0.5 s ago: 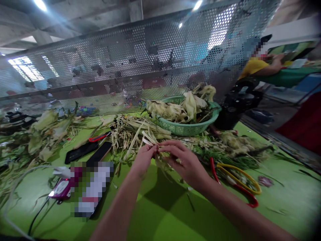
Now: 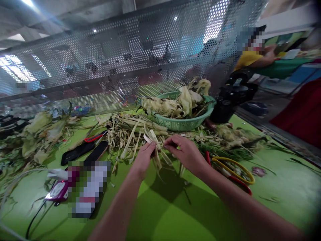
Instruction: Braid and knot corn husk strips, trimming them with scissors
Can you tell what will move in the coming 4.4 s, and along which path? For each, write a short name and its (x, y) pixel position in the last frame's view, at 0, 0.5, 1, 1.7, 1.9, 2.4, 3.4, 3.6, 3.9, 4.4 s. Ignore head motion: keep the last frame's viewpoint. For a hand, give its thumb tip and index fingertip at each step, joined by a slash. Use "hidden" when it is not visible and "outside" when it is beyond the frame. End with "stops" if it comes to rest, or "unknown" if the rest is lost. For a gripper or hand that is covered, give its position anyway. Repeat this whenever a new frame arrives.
braided corn husk strips: (156, 146) (163, 147) (167, 149) (168, 150) (168, 144) (163, 146) (160, 143) (160, 144) (161, 143) (165, 145)
left hand: (156, 143)/(160, 144) (167, 150)/(171, 146) (171, 153)/(174, 154) (172, 159)/(170, 164) (168, 150)/(171, 154) (162, 146)/(162, 151) (156, 143)/(156, 144) (159, 143)/(157, 146) (160, 143)/(158, 145) (165, 147)/(166, 150)
right hand: (166, 146)/(165, 148) (166, 143)/(163, 145) (168, 141)/(170, 143) (166, 146)/(167, 147) (170, 139)/(170, 137) (167, 143)/(169, 145) (164, 145)/(168, 153) (164, 145)/(165, 151) (165, 144)/(165, 148) (167, 142)/(169, 145)

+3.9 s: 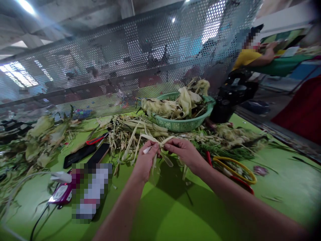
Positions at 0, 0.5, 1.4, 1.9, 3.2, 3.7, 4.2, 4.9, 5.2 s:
braided corn husk strips: (161, 145) (166, 146) (168, 146) (164, 145) (160, 144) stops
left hand: (160, 144)/(158, 147) (166, 148)/(167, 151) (170, 153)/(173, 155) (162, 146)/(164, 150) (159, 144)/(161, 148) (159, 144)/(159, 150) unknown
right hand: (165, 145)/(165, 149) (167, 143)/(169, 146) (167, 146)/(169, 145) (168, 140)/(167, 142) (163, 145)/(168, 151) (163, 151)/(166, 154) (163, 157)/(159, 157) (167, 152)/(162, 149) (166, 150)/(160, 149)

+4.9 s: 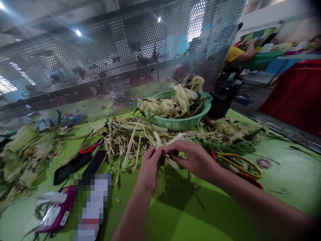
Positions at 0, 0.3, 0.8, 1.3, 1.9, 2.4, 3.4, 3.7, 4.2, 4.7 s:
braided corn husk strips: (165, 147) (164, 148) (168, 148) (166, 148) (169, 147) (172, 149) (169, 154) (170, 156) (169, 159) (169, 162)
left hand: (162, 147)/(163, 151) (162, 148)/(163, 150) (170, 151)/(169, 149) (166, 149)/(165, 150) (176, 156)/(175, 156) (173, 153)/(174, 155) (174, 158)/(174, 160) (177, 161)/(177, 161) (176, 165)/(177, 162) (177, 169)/(174, 168)
right hand: (172, 155)/(166, 154) (172, 154)/(165, 153) (172, 150)/(176, 153) (173, 144)/(173, 146) (171, 149)/(173, 149) (176, 140)/(173, 142) (171, 152)/(171, 153) (172, 152)/(172, 154) (171, 155)/(171, 157) (172, 159)/(172, 161)

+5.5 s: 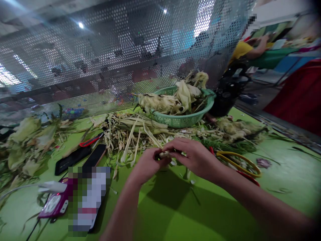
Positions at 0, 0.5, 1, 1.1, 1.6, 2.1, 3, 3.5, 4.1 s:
braided corn husk strips: (165, 155) (163, 155) (166, 154) (166, 155) (165, 152) (156, 146) (156, 145) (162, 146) (165, 147)
left hand: (171, 161)/(169, 162) (171, 166)/(169, 169) (170, 162)/(169, 162) (170, 162)/(170, 163) (171, 161)/(172, 163) (156, 141)/(156, 142) (155, 140)/(154, 141) (160, 142)/(163, 148) (163, 143)/(167, 150)
right hand: (171, 152)/(162, 152) (169, 158)/(160, 158) (172, 150)/(169, 150) (170, 152)/(168, 153) (168, 152)/(169, 151) (163, 158)/(158, 159) (164, 162)/(166, 165) (168, 148)/(171, 151) (168, 145)/(169, 148)

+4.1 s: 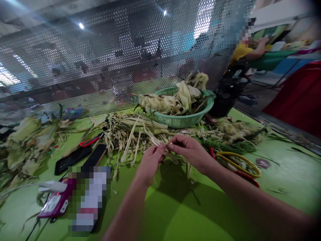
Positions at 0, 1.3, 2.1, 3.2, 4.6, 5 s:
braided corn husk strips: (165, 147) (176, 154) (170, 147) (163, 142) (164, 145) (164, 145)
left hand: (164, 143)/(168, 150) (185, 162)/(185, 169) (168, 147)/(170, 143) (161, 142)/(162, 143) (167, 147)/(164, 145) (166, 147)/(163, 148)
right hand: (168, 145)/(169, 148) (170, 143)/(173, 144) (173, 137)/(176, 142) (172, 139)/(172, 141) (170, 148)/(170, 151) (169, 147)/(172, 149)

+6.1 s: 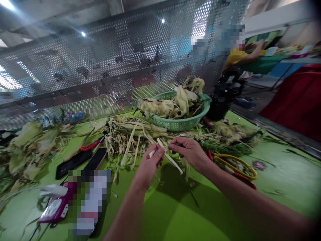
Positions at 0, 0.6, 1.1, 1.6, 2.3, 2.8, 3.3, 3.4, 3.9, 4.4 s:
left hand: (164, 148)/(164, 153) (162, 147)/(164, 153) (165, 150)/(162, 155) (163, 147)/(162, 153) (166, 154)/(164, 154) (167, 153)/(167, 156) (173, 155)/(177, 156) (173, 156)/(177, 158) (170, 152)/(173, 157) (162, 148)/(163, 147)
right hand: (169, 145)/(170, 149) (167, 149)/(169, 150) (167, 150)/(168, 152) (166, 152)/(167, 152) (167, 152)/(167, 153) (168, 149)/(170, 151) (168, 148)/(172, 149) (168, 148)/(172, 149) (168, 145)/(168, 147) (171, 144)/(171, 142)

